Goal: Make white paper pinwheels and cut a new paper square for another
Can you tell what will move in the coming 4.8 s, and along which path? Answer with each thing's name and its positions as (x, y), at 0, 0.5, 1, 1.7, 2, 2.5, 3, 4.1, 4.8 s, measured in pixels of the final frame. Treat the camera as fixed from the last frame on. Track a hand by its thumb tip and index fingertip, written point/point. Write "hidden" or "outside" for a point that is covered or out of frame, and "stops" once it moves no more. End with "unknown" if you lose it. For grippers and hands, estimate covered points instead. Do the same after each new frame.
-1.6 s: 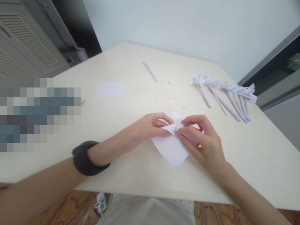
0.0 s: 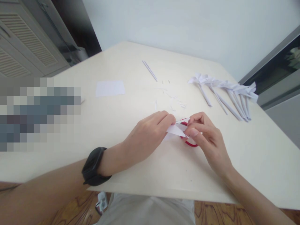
left hand: (165, 128)/(172, 128) (162, 125)/(172, 124) (174, 130)/(175, 120) (176, 134)/(176, 123) (178, 130)/(177, 122) (170, 126)/(173, 125) (167, 129)/(175, 127) (166, 128)/(176, 125) (174, 132)/(178, 125)
right hand: (188, 130)/(186, 141) (183, 136)/(183, 139) (187, 127)/(185, 130) (182, 130)/(183, 131) (182, 130)/(183, 131) (187, 128)/(183, 130) (190, 130)/(190, 139) (184, 135)/(185, 139) (184, 132)/(186, 136)

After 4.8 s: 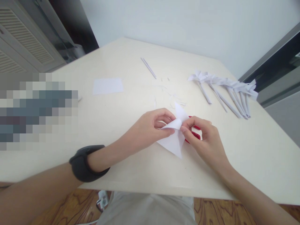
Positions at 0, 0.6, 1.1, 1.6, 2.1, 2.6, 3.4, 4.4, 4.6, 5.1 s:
white paper square with slit corners (unfinished pinwheel): (177, 130) (175, 127) (176, 126) (176, 125) (177, 129) (177, 128) (175, 126) (175, 127) (176, 125) (172, 117)
left hand: (174, 130)/(178, 123) (172, 129)/(172, 127) (166, 125)/(174, 122) (167, 126)/(176, 121) (170, 131)/(179, 123) (176, 131)/(181, 124) (171, 128)/(177, 121) (176, 128)/(179, 122) (175, 125)/(176, 119) (168, 115)/(173, 106)
right hand: (184, 129)/(185, 134) (182, 130)/(184, 133) (189, 126)/(190, 138) (186, 127)/(187, 134) (181, 131)/(183, 136) (181, 130)/(183, 135) (182, 130)/(181, 134) (181, 132)/(183, 135) (191, 125)/(191, 122) (179, 138)/(180, 131)

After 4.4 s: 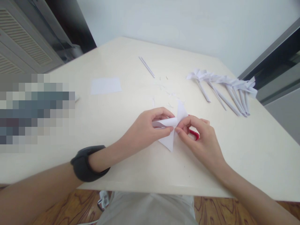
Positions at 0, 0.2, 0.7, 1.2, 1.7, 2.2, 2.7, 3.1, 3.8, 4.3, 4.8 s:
white paper square with slit corners (unfinished pinwheel): (172, 126) (173, 124) (170, 115) (169, 114) (170, 116) (170, 117) (170, 118) (170, 120) (172, 127) (172, 123) (173, 126)
left hand: (173, 127)/(177, 121) (172, 124)/(173, 118) (166, 114)/(171, 105) (166, 111)/(171, 104) (172, 117)/(177, 109) (170, 118)/(173, 109) (166, 118)/(167, 115) (167, 120)/(169, 116) (169, 125)/(170, 120) (168, 124)/(170, 119) (170, 129)/(173, 124)
right hand: (179, 130)/(181, 134) (189, 124)/(189, 121) (177, 137)/(178, 130) (178, 133)/(181, 128) (179, 132)/(184, 130) (181, 134)/(184, 139) (180, 136)/(181, 142) (177, 138)/(179, 141) (183, 133)/(180, 131) (181, 133)/(183, 134) (178, 131)/(178, 131)

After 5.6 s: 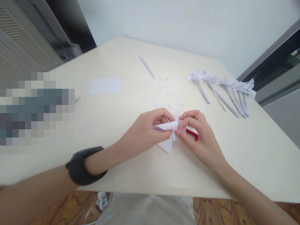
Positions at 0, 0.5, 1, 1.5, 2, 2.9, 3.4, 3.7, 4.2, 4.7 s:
white paper square with slit corners (unfinished pinwheel): (173, 128) (174, 129) (174, 126) (173, 124) (173, 125) (173, 126) (173, 126) (172, 126) (171, 122) (173, 123)
left hand: (172, 131)/(175, 126) (173, 133)/(177, 127) (172, 129)/(173, 124) (169, 127)/(171, 122) (171, 129)/(172, 125) (170, 130)/(175, 124) (171, 130)/(175, 124) (171, 130)/(175, 124) (175, 122)/(173, 118) (177, 123)/(174, 117)
right hand: (179, 132)/(181, 134) (179, 131)/(181, 133) (185, 126)/(184, 126) (193, 119)/(190, 124) (187, 125)/(187, 126) (180, 128)/(178, 130) (181, 130)/(180, 132) (180, 130)/(179, 131) (184, 132)/(175, 126) (189, 132)/(177, 126)

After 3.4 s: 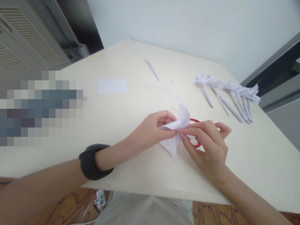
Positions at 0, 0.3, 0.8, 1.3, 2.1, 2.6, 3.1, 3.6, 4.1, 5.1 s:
left hand: (175, 132)/(179, 126) (175, 133)/(179, 127) (180, 125)/(178, 121) (182, 126)/(178, 120) (179, 130)/(178, 124) (176, 132)/(179, 126) (174, 131)/(179, 124) (174, 130)/(178, 125) (176, 130)/(179, 125) (173, 128)/(176, 123)
right hand: (184, 132)/(184, 134) (184, 133)/(183, 134) (187, 135)/(179, 129) (193, 135)/(181, 128) (184, 134)/(185, 132) (182, 133)/(184, 133) (182, 133)/(186, 136) (181, 134)/(187, 136) (182, 134)/(186, 136) (195, 128)/(200, 118)

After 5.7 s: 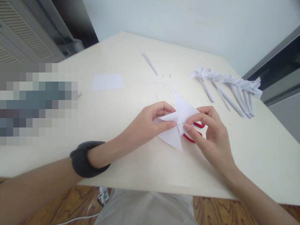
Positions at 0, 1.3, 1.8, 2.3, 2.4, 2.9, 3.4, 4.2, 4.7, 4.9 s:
white paper square with slit corners (unfinished pinwheel): (179, 121) (179, 123) (179, 122) (178, 122) (178, 122) (179, 123) (181, 123) (180, 121) (174, 116) (176, 118)
left hand: (178, 122)/(177, 117) (175, 126)/(179, 120) (175, 125)/(178, 119) (174, 126)/(178, 118) (174, 125)/(178, 118) (178, 127)/(179, 119) (180, 130)/(181, 119) (176, 121)/(176, 114) (172, 115)/(170, 106) (174, 121)/(174, 113)
right hand: (187, 126)/(187, 127) (183, 126)/(183, 127) (184, 126)/(183, 124) (183, 127)/(182, 127) (182, 127)/(182, 126) (183, 127)/(181, 127) (183, 127)/(182, 128) (191, 124)/(188, 126) (184, 134)/(183, 136) (187, 127)/(185, 128)

